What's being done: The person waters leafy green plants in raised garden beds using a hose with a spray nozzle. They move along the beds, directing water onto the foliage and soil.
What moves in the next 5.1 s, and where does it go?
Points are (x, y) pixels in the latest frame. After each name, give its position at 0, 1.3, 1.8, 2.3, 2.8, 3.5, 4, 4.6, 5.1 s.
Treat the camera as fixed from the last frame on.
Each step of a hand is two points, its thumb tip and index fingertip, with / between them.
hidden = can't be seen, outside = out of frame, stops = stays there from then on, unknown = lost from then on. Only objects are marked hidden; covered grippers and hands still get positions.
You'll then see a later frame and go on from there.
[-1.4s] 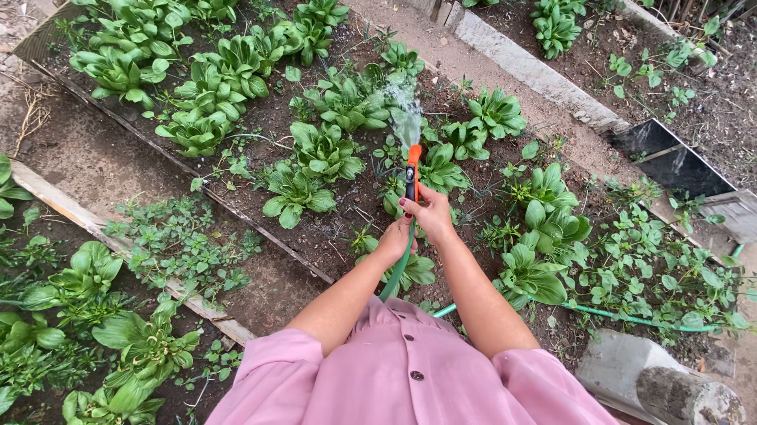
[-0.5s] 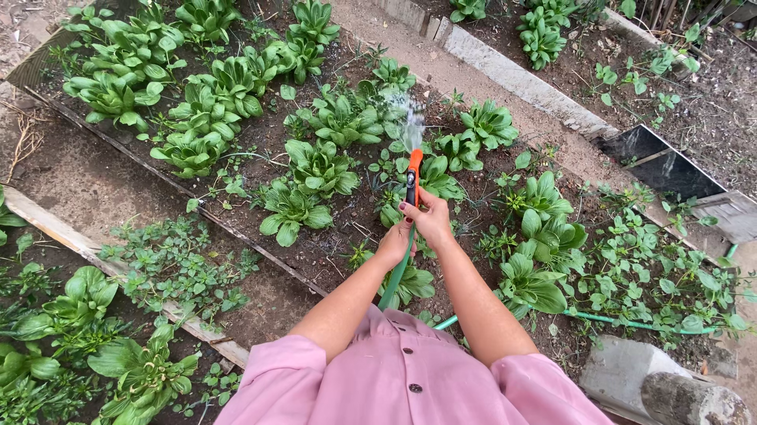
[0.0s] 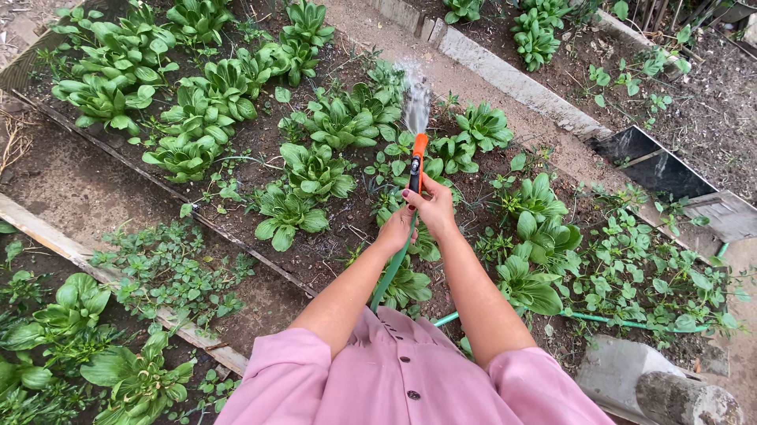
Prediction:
orange and black spray nozzle: (418, 162) (401, 141) (421, 144) (414, 161) (390, 187) (389, 254) (440, 278) (517, 266) (557, 250)
green garden hose: (395, 260) (387, 242) (401, 239) (410, 256) (411, 276) (434, 320) (479, 343) (505, 344) (526, 331)
left hand: (413, 202)/(416, 222) (397, 184)/(403, 198) (396, 204)/(412, 217) (397, 223)/(412, 235) (402, 272)/(417, 288) (415, 311)/(434, 329) (438, 310)/(460, 316) (495, 307)/(509, 308) (523, 302)/(529, 299)
right hand: (405, 194)/(410, 174) (391, 172)/(395, 153) (410, 172)/(412, 162) (410, 189)/(409, 178) (393, 217)/(389, 204) (401, 277)/(394, 273) (452, 306)/(444, 293) (513, 303)/(516, 273) (547, 286)/(553, 256)

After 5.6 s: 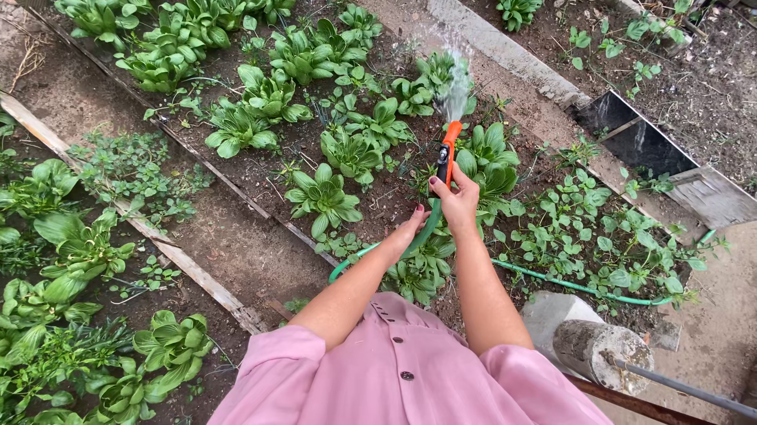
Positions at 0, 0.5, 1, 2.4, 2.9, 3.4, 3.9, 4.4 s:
orange and black spray nozzle: (448, 152) (449, 151) (448, 145) (399, 173) (396, 190) (383, 207) (379, 229) (360, 260)
green garden hose: (422, 237) (423, 237) (421, 236) (402, 267) (406, 279) (406, 292) (411, 307) (398, 337)
left hand: (420, 207)/(431, 214) (421, 206)/(433, 213) (414, 207)/(431, 213) (372, 209)/(387, 211) (363, 219)/(378, 219) (355, 231)/(367, 230) (353, 248)/(366, 246) (330, 261)/(338, 257)
right hand: (433, 179)/(442, 160) (436, 177)/(442, 161) (436, 172)/(441, 155) (397, 196)/(396, 189) (394, 211)/(394, 206) (385, 231)/(383, 225) (383, 253)/(381, 246) (365, 284)/(363, 269)

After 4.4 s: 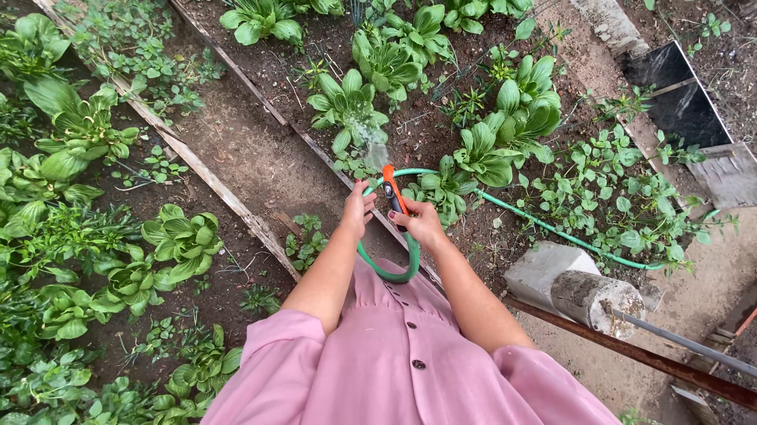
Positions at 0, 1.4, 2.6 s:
orange and black spray nozzle: (393, 191) (508, 212) (531, 227)
green garden hose: (396, 277) (408, 288) (399, 262)
left hand: (358, 183)/(366, 183) (385, 255)/(391, 263) (441, 241)/(476, 218)
right hand: (390, 217)/(392, 201) (498, 238)/(492, 226) (511, 245)/(515, 232)

